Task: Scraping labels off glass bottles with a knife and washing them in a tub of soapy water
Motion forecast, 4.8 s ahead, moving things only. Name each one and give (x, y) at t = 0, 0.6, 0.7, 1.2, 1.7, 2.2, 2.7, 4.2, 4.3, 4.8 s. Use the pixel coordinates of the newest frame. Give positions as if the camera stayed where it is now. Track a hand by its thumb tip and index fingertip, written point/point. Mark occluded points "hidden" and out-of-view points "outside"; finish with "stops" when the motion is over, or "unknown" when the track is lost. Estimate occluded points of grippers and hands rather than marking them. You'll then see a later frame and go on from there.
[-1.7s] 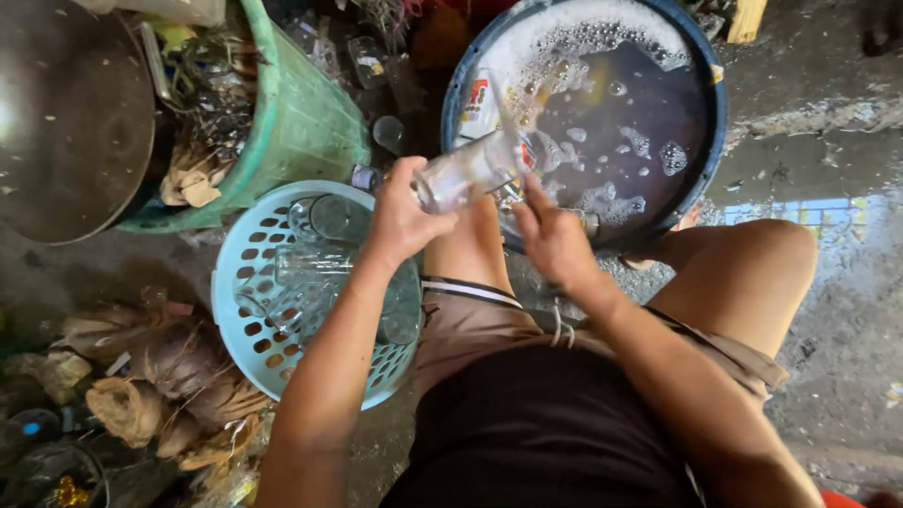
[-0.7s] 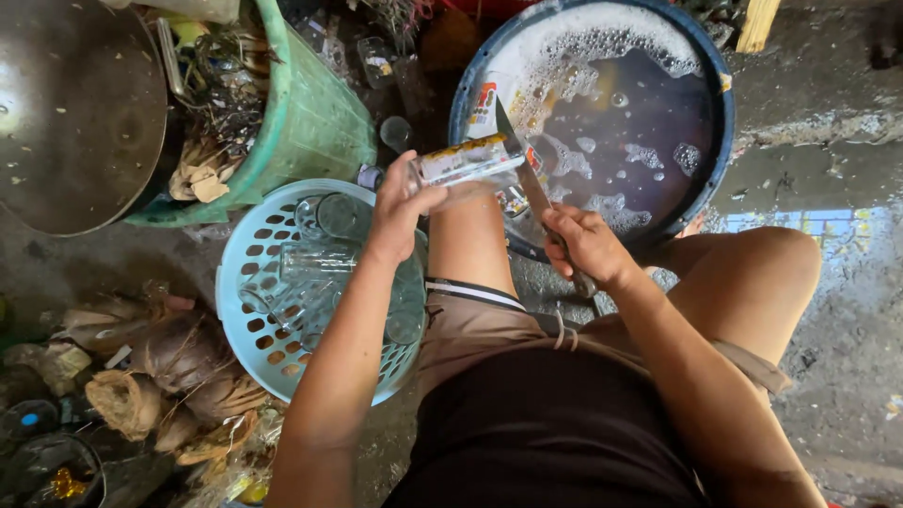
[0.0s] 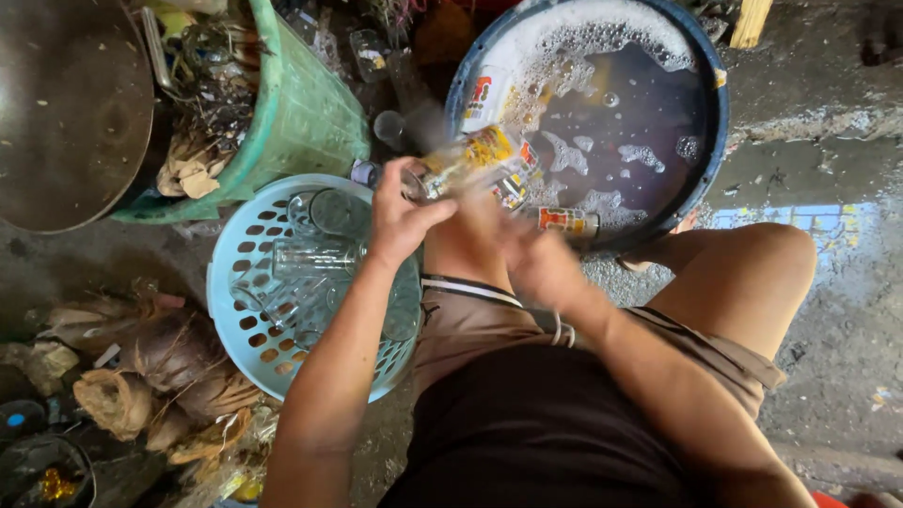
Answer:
knife with a long metal blade: (473, 198) (502, 198) (517, 177) (489, 191) (478, 190) (524, 174) (510, 179) (586, 194) (567, 159) (564, 154)
clear glass jar: (463, 162) (455, 159) (454, 166) (467, 166) (467, 166) (461, 177) (464, 177) (518, 139) stops
left hand: (457, 197)/(422, 157) (455, 206)/(419, 164) (452, 204)/(416, 161) (449, 215)/(423, 160) (463, 209)/(423, 159) (452, 219)/(418, 164) (444, 218)/(430, 166) (537, 144)/(529, 104) (539, 142)/(529, 103) (534, 131)/(514, 113)
right hand: (497, 243)/(494, 215) (506, 241)/(497, 211) (521, 215)/(522, 197) (497, 235)/(495, 234) (499, 235)/(498, 201) (523, 216)/(520, 183) (512, 222)/(506, 199) (578, 207)/(572, 200) (570, 199)/(565, 180) (558, 196)/(565, 163)

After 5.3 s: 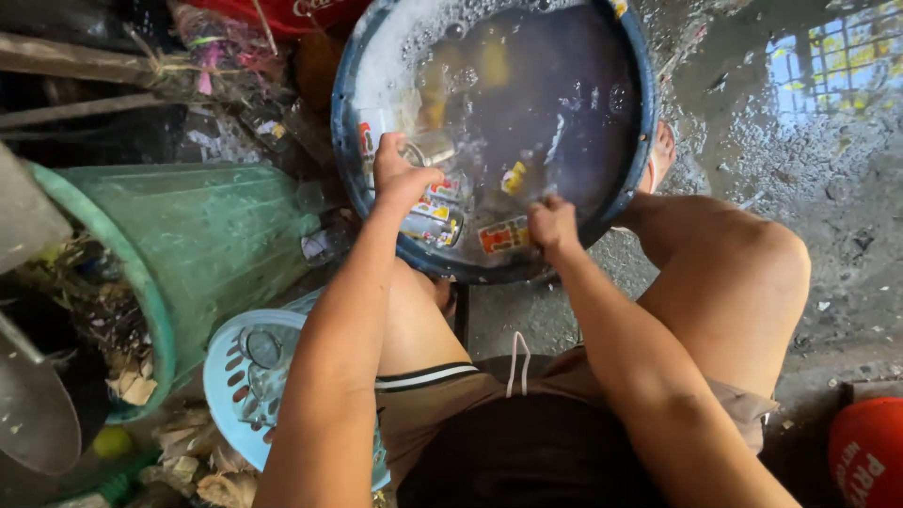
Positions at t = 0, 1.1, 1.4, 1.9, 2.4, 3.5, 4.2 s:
knife with a long metal blade: (550, 176) (527, 227) (533, 229) hidden hidden (608, 68) (480, 213)
clear glass jar: (426, 148) (259, 420) (298, 361) (298, 361) hidden hidden hidden
glass jar with red and yellow label: (505, 234) (505, 234) (505, 234) (505, 234) (505, 234) (516, 198) (393, 192)
left hand: (441, 176)/(407, 136) outside (347, 453)/(308, 433) (370, 397)/(360, 387) (352, 413)/(313, 400) (549, 210)/(547, 186) (364, 200)/(312, 184)
right hand: (525, 207)/(526, 194) (537, 255)/(541, 258) (548, 264)/(554, 262) (562, 233)/(563, 232) (578, 180)/(580, 167) (597, 86)/(613, 83) (494, 254)/(489, 254)

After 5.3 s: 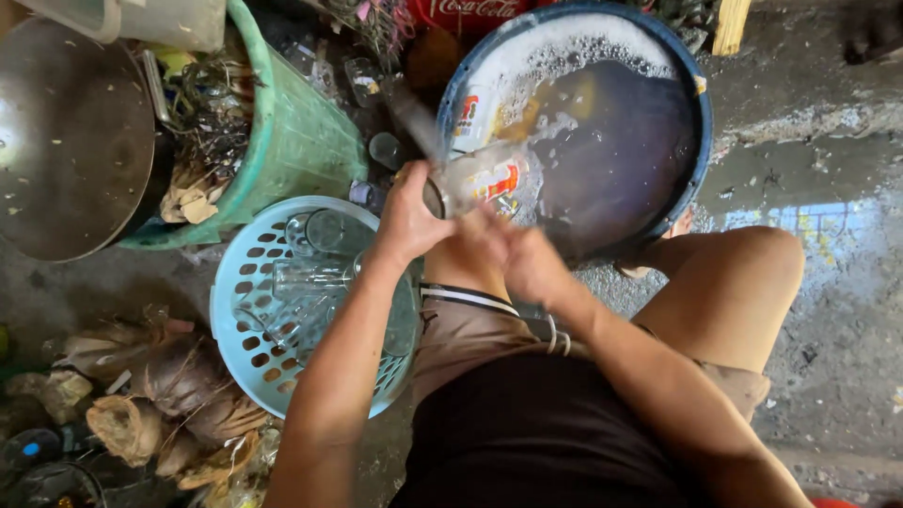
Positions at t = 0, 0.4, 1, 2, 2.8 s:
knife with a long metal blade: (451, 176) (536, 167) (513, 176) (521, 171) (503, 158)
glass jar with red and yellow label: (483, 179) (469, 176) (469, 181) (471, 185) (464, 180)
right hand: (479, 229)/(477, 200) (527, 189)/(527, 181) (502, 212)/(499, 188) (508, 226)/(504, 196) (486, 214)/(486, 217)

